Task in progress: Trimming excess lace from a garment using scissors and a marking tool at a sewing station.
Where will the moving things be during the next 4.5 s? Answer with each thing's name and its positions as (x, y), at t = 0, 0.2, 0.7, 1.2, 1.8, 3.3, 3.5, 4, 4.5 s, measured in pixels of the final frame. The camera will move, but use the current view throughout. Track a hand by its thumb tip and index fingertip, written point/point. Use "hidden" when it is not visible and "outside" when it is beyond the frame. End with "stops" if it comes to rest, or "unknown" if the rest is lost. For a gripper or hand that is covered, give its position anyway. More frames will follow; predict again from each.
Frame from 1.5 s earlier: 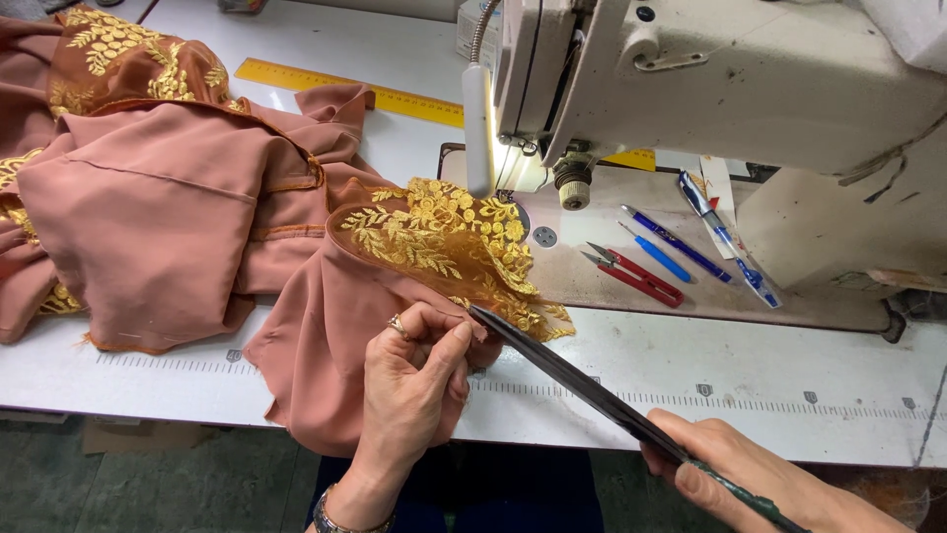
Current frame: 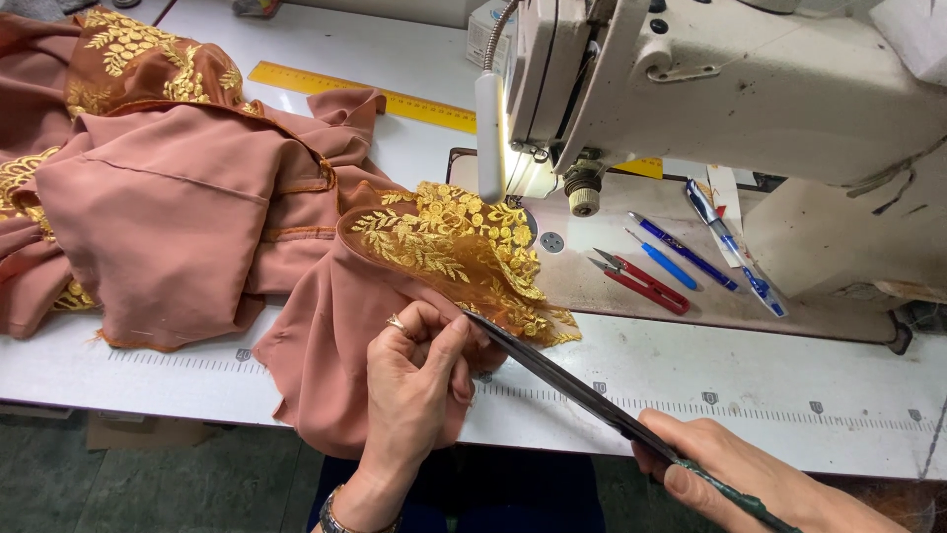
large black tailor's scissors: (621, 420) (623, 419) (622, 418) (621, 414) (618, 407) stops
left hand: (463, 318)/(457, 341) (465, 320)/(456, 341) (464, 322)/(455, 340) (467, 324)/(458, 338) (467, 326)/(461, 336) (449, 306)/(454, 330) stops
right hand: (666, 461)/(648, 481) (669, 459)/(649, 483) (666, 451)/(654, 480) (668, 457)/(657, 478) (663, 446)/(651, 470) stops

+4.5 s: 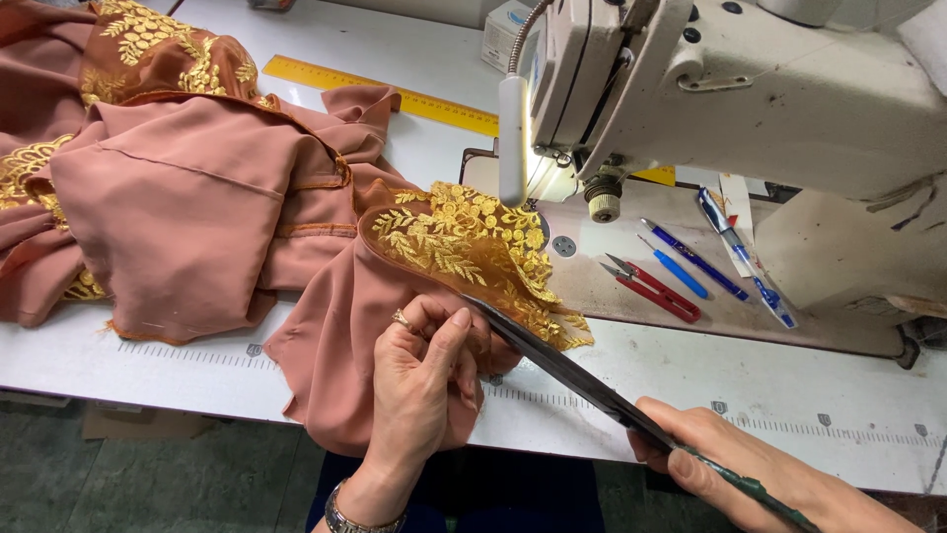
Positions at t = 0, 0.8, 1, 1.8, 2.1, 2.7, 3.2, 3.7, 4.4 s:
left hand: (462, 312)/(457, 332) (467, 316)/(466, 338) (465, 315)/(463, 335) (468, 311)/(462, 340) (465, 311)/(456, 337) (454, 295)/(453, 271) (464, 308)/(446, 265) (463, 310)/(448, 268) (471, 318)/(441, 261)

